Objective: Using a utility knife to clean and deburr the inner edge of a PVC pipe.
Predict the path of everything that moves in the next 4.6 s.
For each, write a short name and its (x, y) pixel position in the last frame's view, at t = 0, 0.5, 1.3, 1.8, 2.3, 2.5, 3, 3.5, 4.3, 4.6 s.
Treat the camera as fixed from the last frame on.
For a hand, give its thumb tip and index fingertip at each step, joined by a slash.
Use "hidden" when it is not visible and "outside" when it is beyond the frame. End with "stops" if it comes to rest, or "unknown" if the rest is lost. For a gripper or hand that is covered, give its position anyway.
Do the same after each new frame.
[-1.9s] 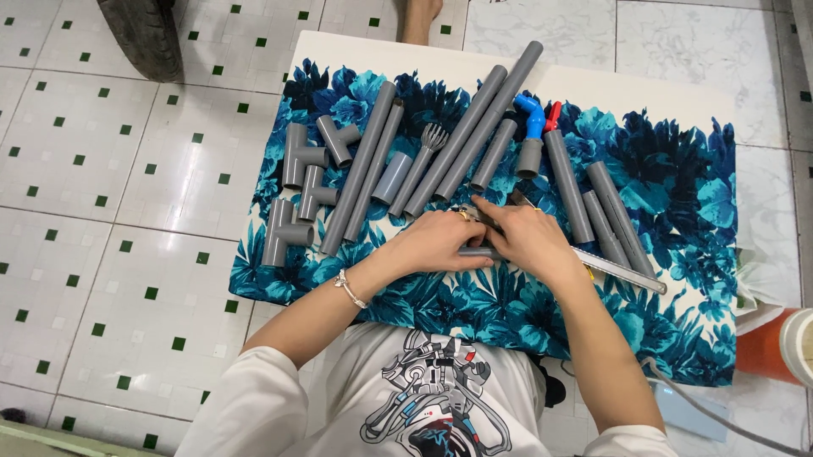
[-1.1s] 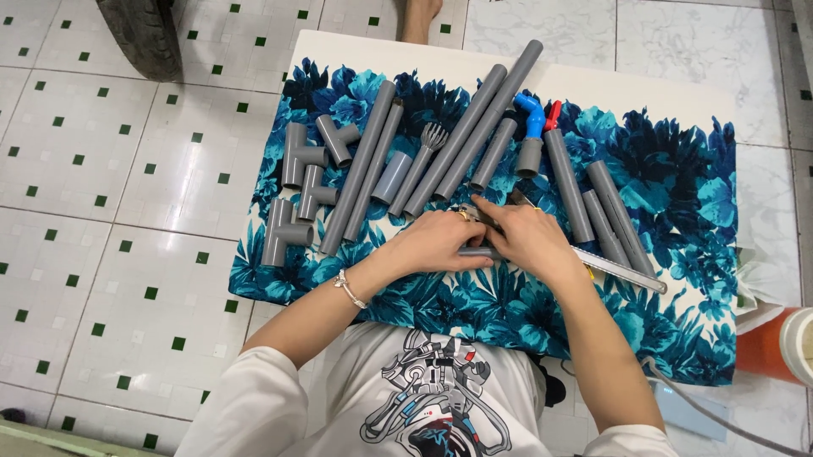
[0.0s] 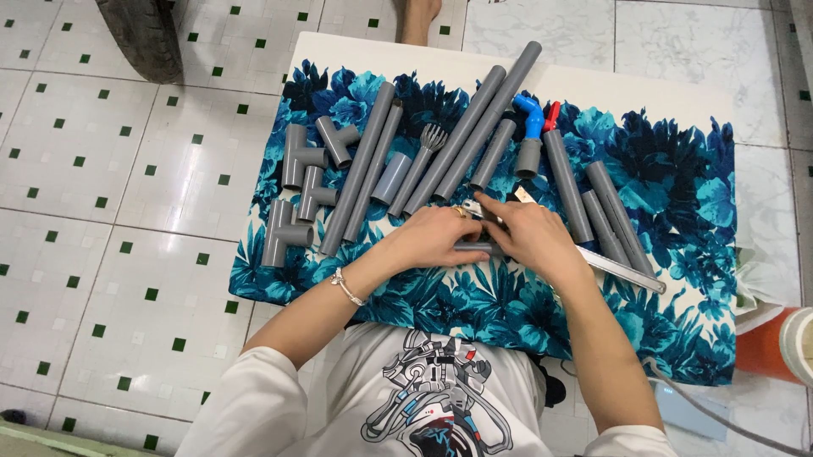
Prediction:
long thin metal saw blade: (584, 255) (627, 281) (613, 251) (620, 253) (615, 254) (616, 252) (624, 258) (620, 260) (619, 258) (629, 261)
right hand: (491, 225)/(481, 198) (506, 214)/(502, 187) (520, 241)/(507, 232) (529, 254)/(510, 242) (531, 257)/(506, 242) (534, 255)/(508, 240) (540, 259)/(513, 244) (536, 253)/(505, 240) (531, 254)/(504, 242) (539, 257)/(514, 244)

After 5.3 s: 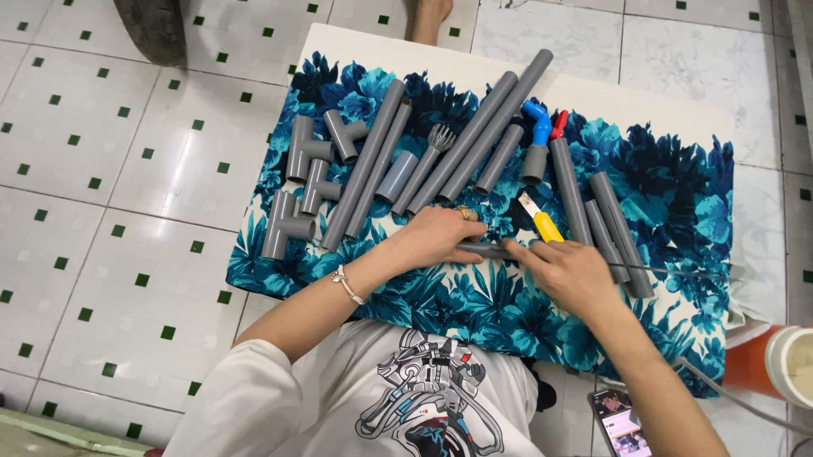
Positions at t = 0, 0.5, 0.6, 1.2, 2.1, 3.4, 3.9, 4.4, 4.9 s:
long thin metal saw blade: (620, 265) (631, 272) (620, 269) (622, 269) (632, 276) (634, 277) (622, 273) (610, 267) (608, 271)

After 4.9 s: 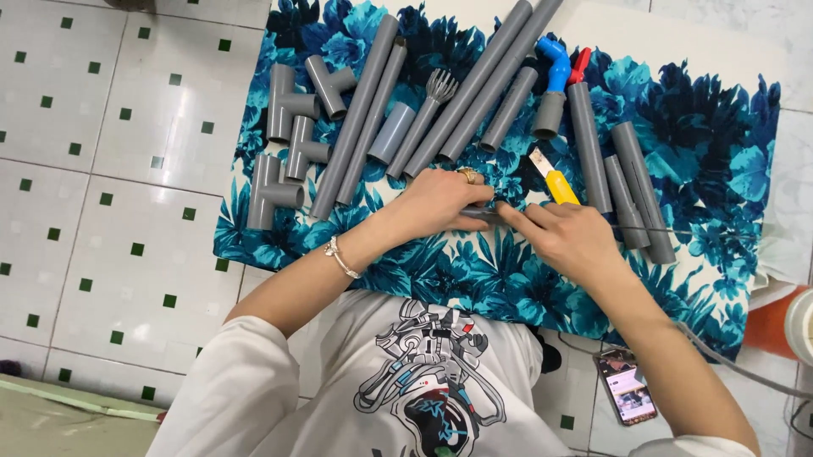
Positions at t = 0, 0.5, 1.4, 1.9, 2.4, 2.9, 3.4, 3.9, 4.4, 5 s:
long thin metal saw blade: (628, 228) (631, 226) (670, 254) (653, 246) (649, 240) (645, 236) (643, 232) (651, 231) stops
right hand: (533, 224)/(503, 206) (535, 224)/(510, 208) (563, 222)/(540, 203) (560, 231)/(516, 201) (562, 230)/(512, 201) (557, 229)/(508, 201) stops

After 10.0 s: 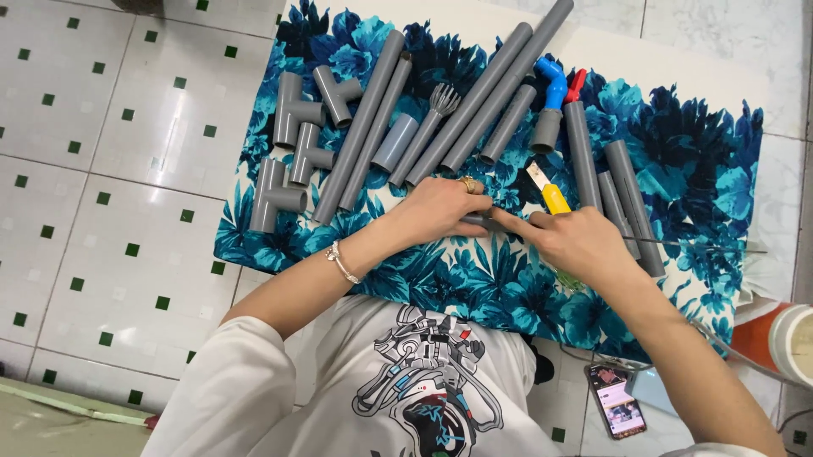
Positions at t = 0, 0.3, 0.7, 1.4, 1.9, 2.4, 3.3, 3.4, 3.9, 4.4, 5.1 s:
long thin metal saw blade: (631, 237) (645, 242) (648, 247) (631, 240) (646, 246) (649, 248) (634, 243) (631, 247) (650, 253) (636, 252) (648, 251)

